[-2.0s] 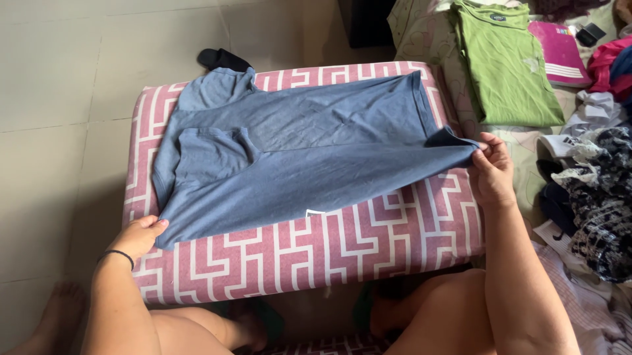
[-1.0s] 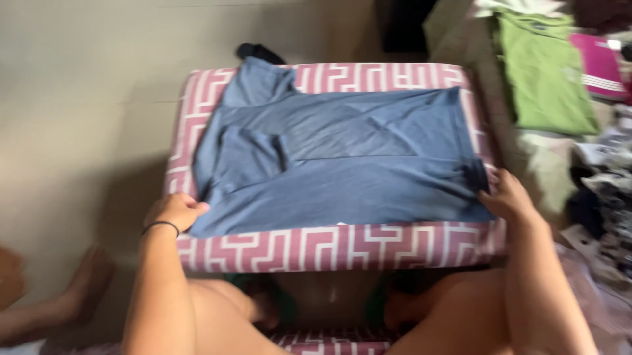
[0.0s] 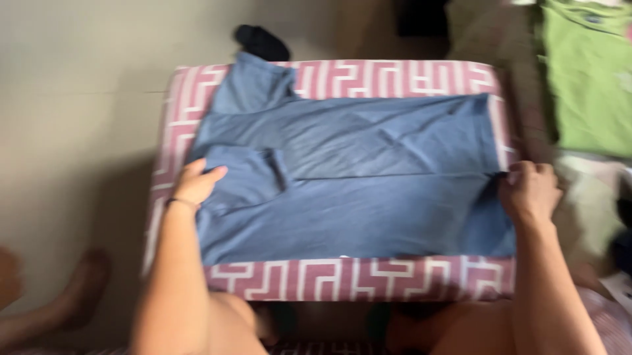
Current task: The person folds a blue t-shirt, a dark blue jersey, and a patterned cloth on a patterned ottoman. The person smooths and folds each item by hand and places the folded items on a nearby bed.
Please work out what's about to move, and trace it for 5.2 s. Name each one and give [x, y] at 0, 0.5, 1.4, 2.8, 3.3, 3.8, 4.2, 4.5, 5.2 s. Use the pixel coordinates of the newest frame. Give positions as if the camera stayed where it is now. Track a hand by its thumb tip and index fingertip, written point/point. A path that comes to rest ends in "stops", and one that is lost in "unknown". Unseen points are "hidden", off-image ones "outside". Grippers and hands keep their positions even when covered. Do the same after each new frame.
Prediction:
blue t-shirt: [348, 177] [348, 181] [343, 178] [350, 185] [354, 180] [359, 187] [354, 186] [350, 181] [347, 203]
left hand: [225, 170]/[221, 164] [197, 217]/[209, 217] [222, 216]/[227, 208] [271, 95]/[257, 75] [269, 94]/[255, 74] [241, 78]/[219, 69] [231, 66]/[229, 63] [199, 112]/[204, 93] [204, 230]/[216, 218]
right hand: [509, 177]/[514, 170] [319, 194]/[311, 198] [307, 221]/[312, 211] [482, 108]/[481, 107] [507, 102]/[508, 97] [483, 99]/[495, 96] [484, 103]/[489, 99] [511, 122]/[515, 122] [507, 212]/[506, 210]

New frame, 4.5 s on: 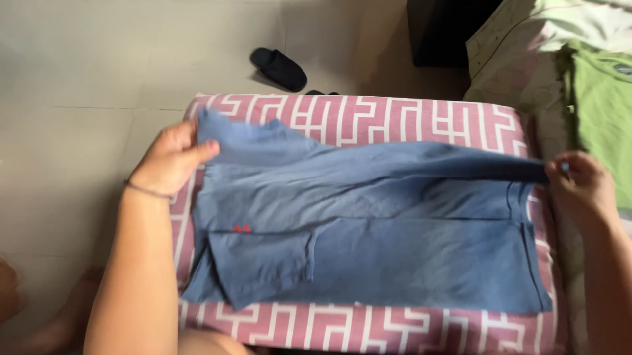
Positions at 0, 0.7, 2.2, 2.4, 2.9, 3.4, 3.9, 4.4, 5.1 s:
blue t-shirt: [370, 225] [366, 249] [380, 237] [378, 244] [353, 248] [297, 249] [288, 251] [285, 262] [287, 258]
left hand: [210, 144]/[217, 122] [206, 275]/[220, 259] [208, 200]/[193, 189] [239, 206]/[223, 192] [319, 238]/[312, 210] [274, 236]/[266, 211] [227, 258]/[225, 241] [258, 252]/[235, 222] [246, 228]/[221, 206]
right hand: [550, 168]/[555, 168] [544, 268]/[542, 266] [514, 249]/[547, 246] [513, 258]/[553, 263] [433, 219]/[438, 223] [319, 289]/[314, 251] [359, 299]/[366, 267] [337, 268]/[342, 244] [344, 305]/[373, 261]

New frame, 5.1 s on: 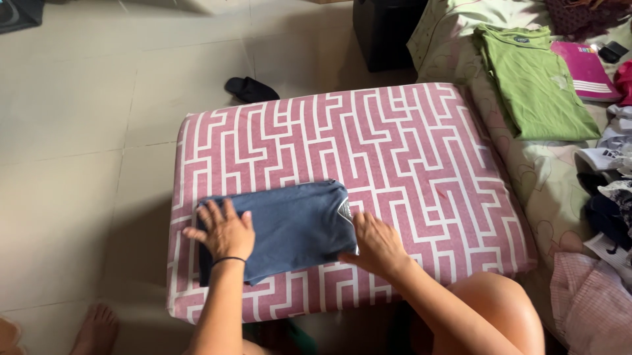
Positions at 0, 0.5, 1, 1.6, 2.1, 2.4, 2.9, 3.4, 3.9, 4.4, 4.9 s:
blue t-shirt: [284, 230] [269, 236] [264, 232] [275, 228] [286, 231] [298, 252] [376, 220] [384, 222] [557, 55] [525, 67] [528, 66]
left hand: [246, 214]/[222, 199] [341, 187]/[322, 186] [340, 173]/[330, 174] [349, 192]/[343, 171] [259, 235]/[244, 231] [247, 226]/[279, 206] [302, 167]/[319, 169] [362, 182]/[356, 172] outside [515, 99]/[481, 99] [489, 154]/[478, 143]
right hand: [338, 255]/[355, 217] [347, 259]/[362, 249] [359, 262]/[360, 252] [343, 286]/[348, 231] [329, 223]/[328, 218] [353, 307]/[320, 284] [441, 290]/[421, 278] [430, 252]/[426, 242] [615, 104]/[600, 94] [551, 115]/[575, 103] [533, 142]/[551, 122]

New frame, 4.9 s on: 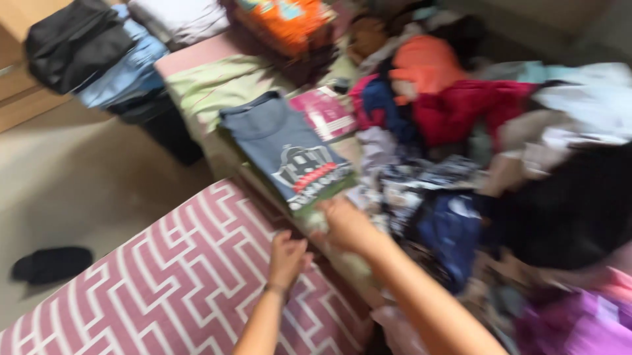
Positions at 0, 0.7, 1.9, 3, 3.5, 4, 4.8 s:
dark blue number 5 jersey: [451, 235] [451, 235] outside outside outside outside outside
left hand: [304, 244]/[292, 234] [396, 354]/[385, 338] outside outside outside outside outside
right hand: [316, 236]/[321, 206] outside/[434, 325] unknown

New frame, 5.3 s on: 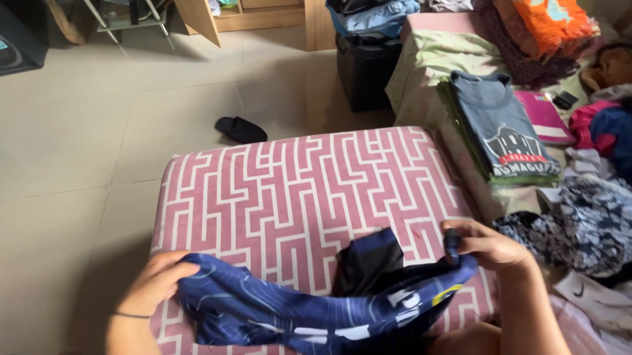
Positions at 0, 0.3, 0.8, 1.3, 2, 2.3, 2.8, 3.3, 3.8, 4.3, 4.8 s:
dark blue number 5 jersey: [321, 316] [303, 197] [302, 194] [287, 216] [304, 226] [326, 240] [319, 245] [313, 229] [306, 204] [309, 203] [320, 210]
left hand: [191, 266]/[200, 261] [205, 207]/[177, 188] [242, 282]/[204, 251] [110, 282]/[107, 276] [295, 306]/[294, 294] [280, 267]/[271, 260] [183, 219]/[170, 223] [175, 164]/[171, 170] [180, 234]/[159, 216] [206, 310]/[189, 287] [171, 311]/[172, 303]
right hand: [460, 249]/[440, 230] [432, 174]/[451, 151] [389, 280]/[395, 226] [405, 307]/[392, 289] [441, 234]/[447, 234] [474, 246]/[494, 232] [385, 195]/[387, 179] [391, 126]/[393, 126] [380, 206]/[377, 192] [386, 305]/[398, 264] [429, 277]/[420, 266]

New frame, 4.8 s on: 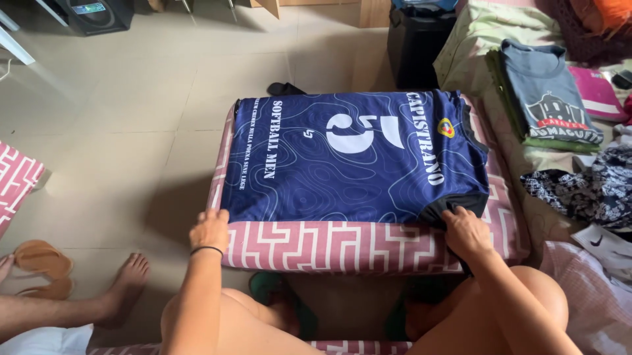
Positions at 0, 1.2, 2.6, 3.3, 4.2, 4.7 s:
dark blue number 5 jersey: [355, 153] [352, 172] [350, 173] [348, 175] [359, 161] [358, 168]
left hand: [221, 222]/[222, 217] [297, 212]/[302, 202] [342, 203]/[348, 181] [340, 207]/[347, 182] [324, 258]/[327, 229] [271, 233]/[273, 228]
right hand: [452, 226]/[444, 216] [484, 194]/[504, 195] [470, 124]/[478, 125] [470, 122]/[476, 115] [423, 237]/[421, 217] [470, 238]/[473, 233]

